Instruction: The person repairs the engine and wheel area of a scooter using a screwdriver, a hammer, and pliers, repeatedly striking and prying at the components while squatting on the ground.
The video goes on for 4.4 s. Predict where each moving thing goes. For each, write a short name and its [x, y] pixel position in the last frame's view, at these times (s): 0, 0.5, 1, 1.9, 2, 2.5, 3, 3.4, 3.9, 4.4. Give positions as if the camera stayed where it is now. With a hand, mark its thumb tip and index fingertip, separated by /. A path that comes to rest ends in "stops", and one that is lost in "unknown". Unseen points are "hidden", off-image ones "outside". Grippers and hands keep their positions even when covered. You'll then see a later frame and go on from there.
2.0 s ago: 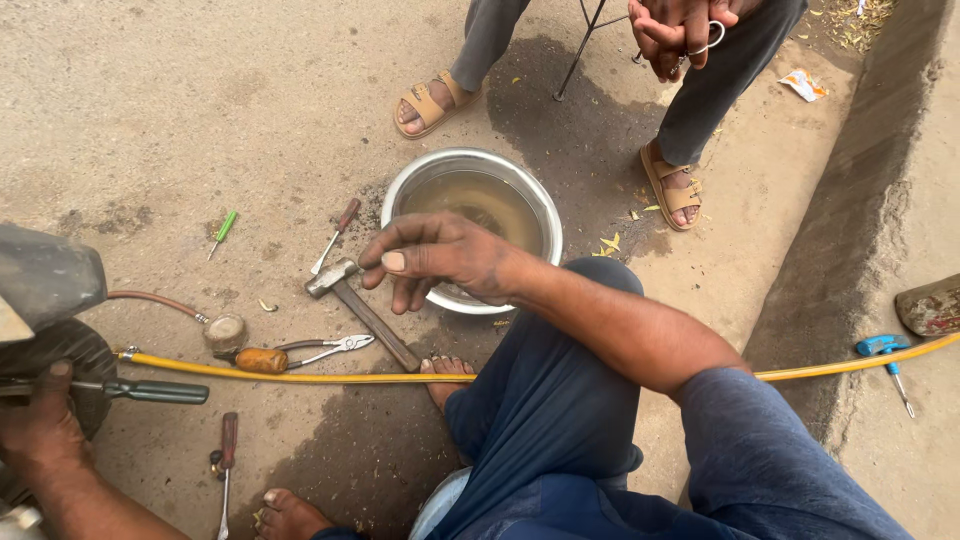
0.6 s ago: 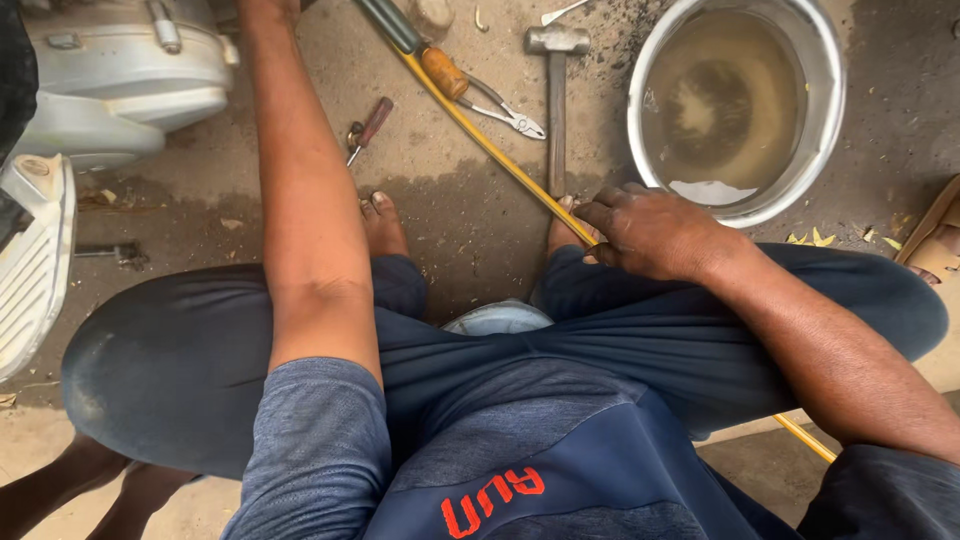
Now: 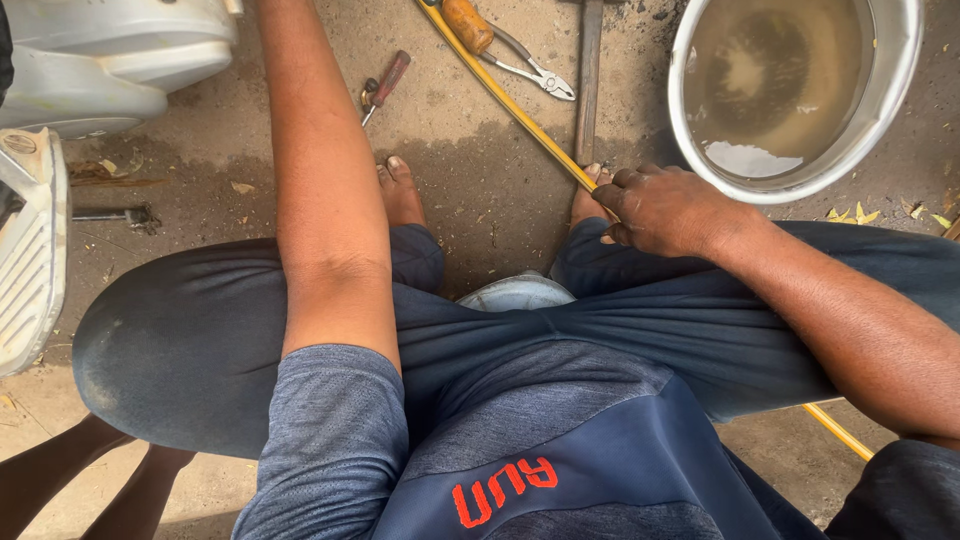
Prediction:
dark green-handled screwdriver: outside outside outside outside [488, 60] [449, 163] stops
left hand: [345, 42]/[322, 25] [354, 27]/[328, 13] outside outside outside outside outside outside outside outside
right hand: [606, 242]/[597, 195] [589, 239]/[581, 192] [418, 21]/[428, 12] [497, 56]/[505, 49] [488, 89]/[498, 87] outside [498, 25]/[490, 24] [415, 32]/[407, 9] [384, 26]/[392, 15] outside

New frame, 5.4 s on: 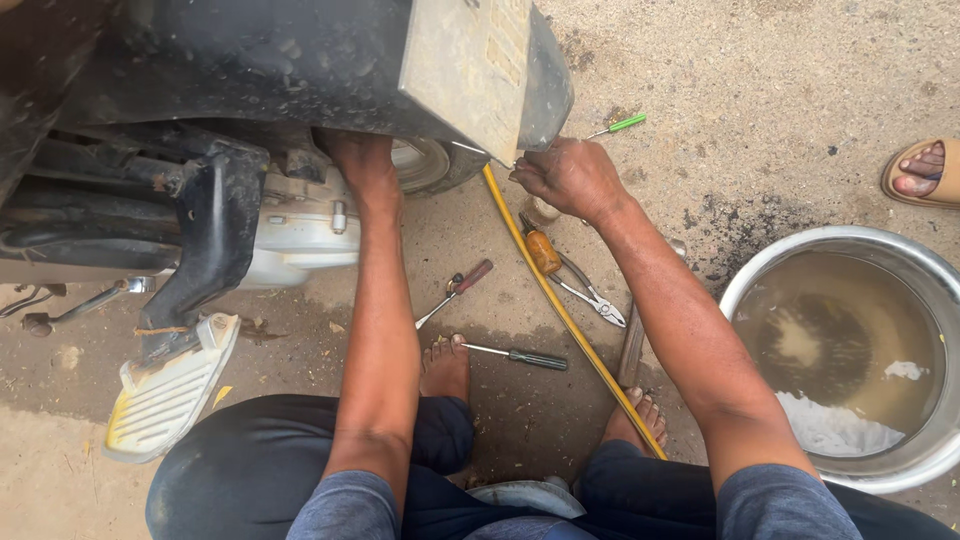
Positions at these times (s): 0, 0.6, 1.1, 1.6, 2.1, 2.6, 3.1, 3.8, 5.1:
red-handled flat screwdriver: [513, 165] [494, 182] [505, 194] [487, 189] [488, 184] hidden hidden hidden [482, 192]
wooden-handled steel hammer: [638, 322] [638, 322] [638, 322] [638, 322] [638, 322] [638, 322] [638, 322] [638, 322] [584, 276]
left hand: [388, 111]/[364, 90] [415, 119]/[409, 101] [414, 135]/[409, 115] [405, 125]/[402, 107] [408, 131]/[404, 113] [406, 131]/[411, 121] [439, 155]/[423, 132] [458, 169]/[448, 147] [506, 164]/[503, 148]
right hand: [519, 180]/[528, 170] [499, 191]/[510, 194] [498, 199]/[507, 202] [486, 203]/[487, 174] [483, 203]/[480, 177] [481, 174]/[484, 182] [454, 147]/[475, 118] [453, 128]/[478, 98] [608, 234]/[609, 222]

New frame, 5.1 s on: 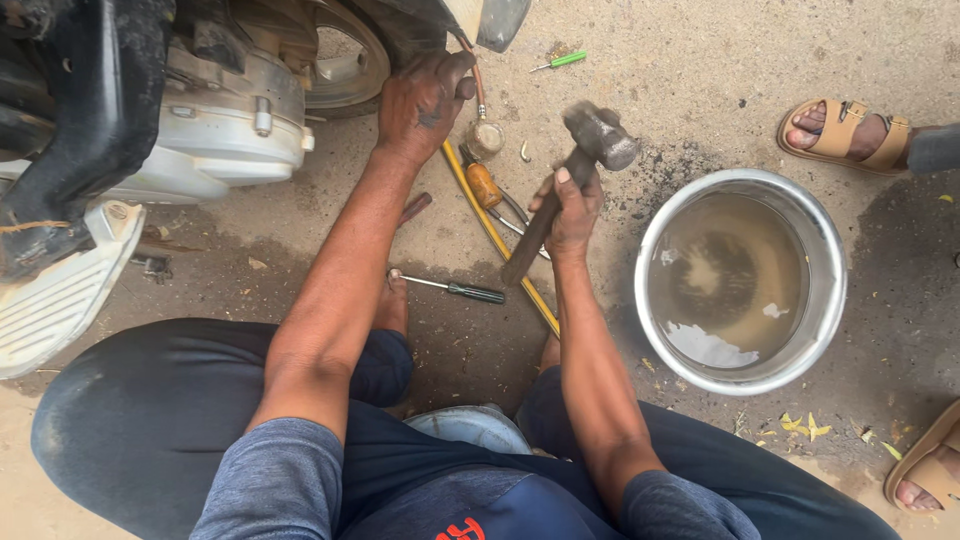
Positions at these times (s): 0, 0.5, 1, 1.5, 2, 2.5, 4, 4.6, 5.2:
red-handled flat screwdriver: [462, 89] [459, 83] [457, 98] [438, 101] [447, 107] [448, 109] [365, 116] [378, 72] [386, 59]
wooden-handled steel hammer: [562, 187] [600, 183] [565, 184] [562, 179] [591, 207] [590, 188] [601, 186] stops
left hand: [467, 82]/[467, 63] [458, 83]/[461, 76] [448, 92]/[459, 77] [447, 94]/[443, 74] [458, 94]/[450, 91] [460, 95]/[455, 85] [393, 122]/[364, 94] [375, 80]/[366, 67] [385, 66]/[387, 89]
right hand: [559, 171]/[558, 162] [567, 166]/[565, 147] [565, 161]/[558, 151] [566, 151]/[565, 160] [582, 186]/[595, 190] [576, 181]/[598, 191] [608, 291]/[612, 231] [594, 310]/[596, 250] outside

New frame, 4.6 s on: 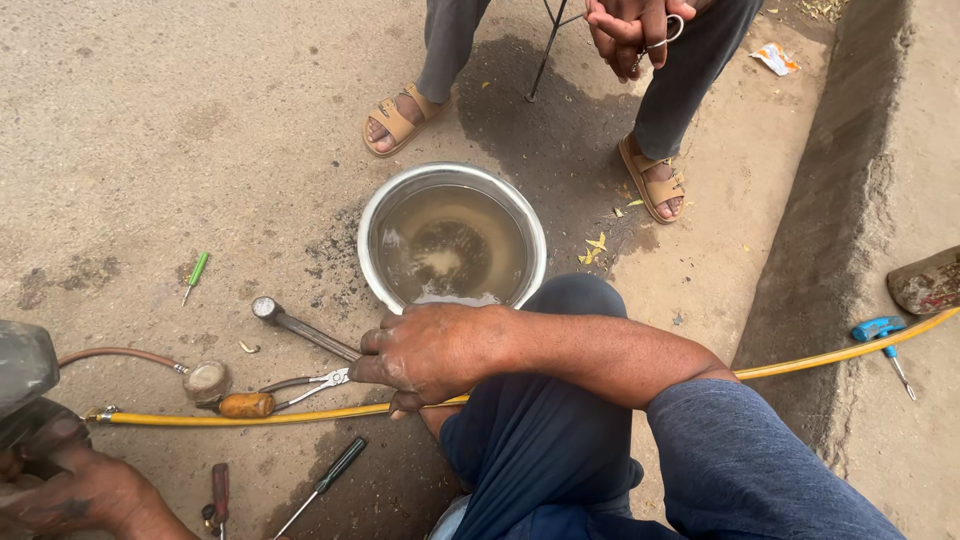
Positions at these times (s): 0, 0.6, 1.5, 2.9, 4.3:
red-handled flat screwdriver: [54, 436] [49, 422] [45, 395] [69, 381] [108, 377]
left hand: [57, 445]/[37, 445] [53, 428]/[80, 438] [57, 410]/[68, 395] [78, 398]/[84, 384] [120, 387]/[119, 380]
right hand: [399, 421]/[359, 376] [473, 130]/[525, 51] [623, 51]/[574, 85] [531, 82]/[576, 17] [424, 382]/[400, 356]

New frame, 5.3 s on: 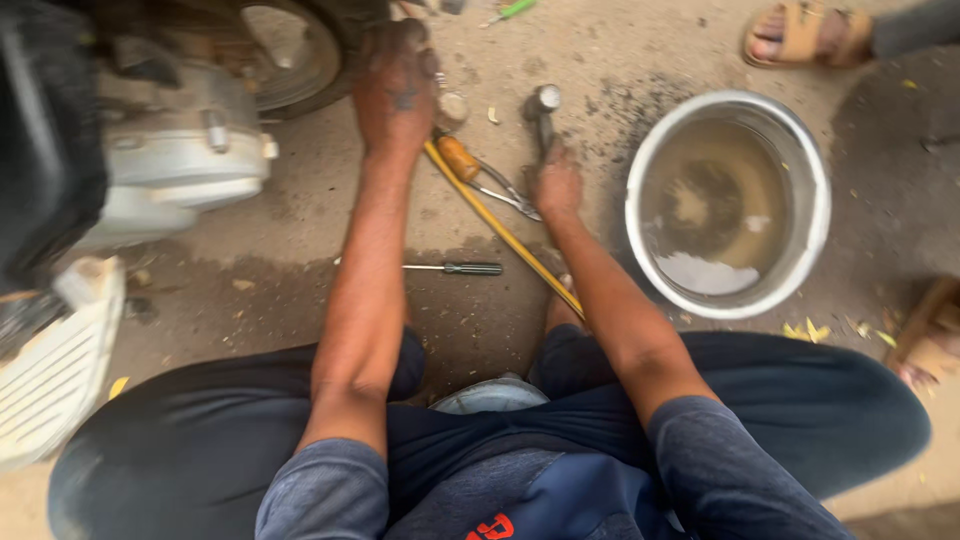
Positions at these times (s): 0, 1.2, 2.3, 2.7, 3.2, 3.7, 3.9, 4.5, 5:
red-handled flat screwdriver: hidden [330, 82] [445, 119] [454, 147] [420, 107] [420, 137] [414, 130] [435, 124] [452, 115]
wooden-handled steel hammer: [547, 138] [627, 166] [537, 172] [552, 158] [624, 164] stops
left hand: [424, 54]/[422, 39] [325, 92]/[335, 77] [452, 116]/[441, 99] [452, 142]/[459, 108] [391, 121]/[365, 85] [329, 82]/[299, 53] [331, 66]/[307, 38] [287, 82]/[296, 57] [309, 83]/[299, 62]
right hand: [528, 170]/[560, 137] outside [525, 165]/[522, 176] [530, 145]/[539, 147] [455, 84]/[439, 94] [438, 168]/[423, 126] [424, 161]/[418, 136] [440, 128]/[448, 125] [446, 123]/[456, 115]

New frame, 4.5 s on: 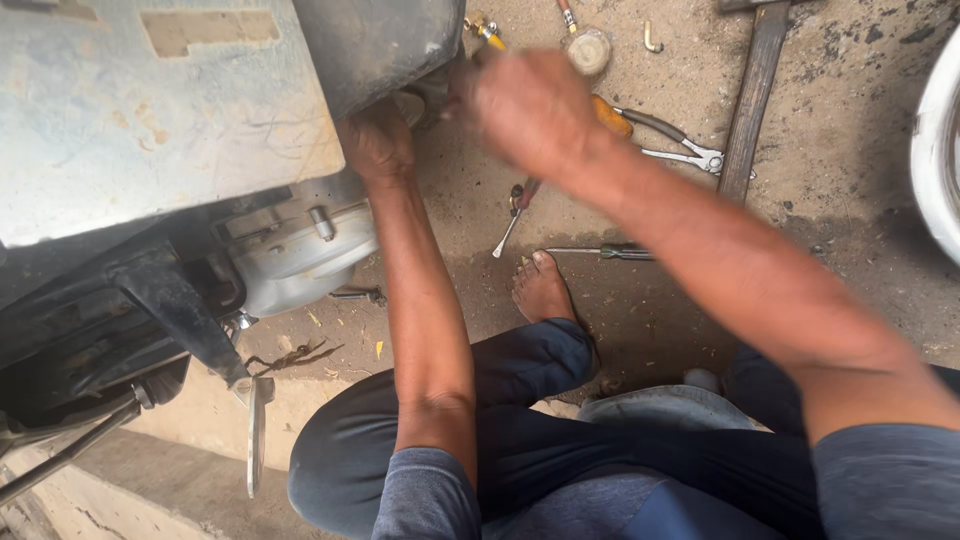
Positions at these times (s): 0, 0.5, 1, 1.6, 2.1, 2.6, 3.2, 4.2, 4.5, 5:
red-handled flat screwdriver: [454, 99] [464, 86] [458, 70] [434, 85] [438, 133] [429, 74] [435, 127] [515, 106] [500, 119] [501, 117]
wooden-handled steel hammer: [758, 78] [758, 78] [758, 78] [758, 78] [758, 78] [758, 78] [758, 78] [704, 91] [725, 65] [579, 168]
left hand: [324, 94]/[332, 54] [346, 82]/[335, 59] [344, 75]/[336, 53] [358, 90]/[352, 70] [331, 75]/[327, 51] [346, 88]/[336, 65] [413, 105]/[383, 76] [513, 108]/[513, 101] [521, 118]/[502, 96] [504, 102]/[495, 111]
right hand: [460, 103]/[471, 92] [457, 101]/[472, 80] [461, 96]/[464, 68] [435, 109]/[458, 106] [449, 157]/[446, 131] [429, 87]/[431, 76] [441, 130]/[428, 111] [677, 95]/[730, 81] [706, 58]/[729, 42] [560, 162]/[557, 132]

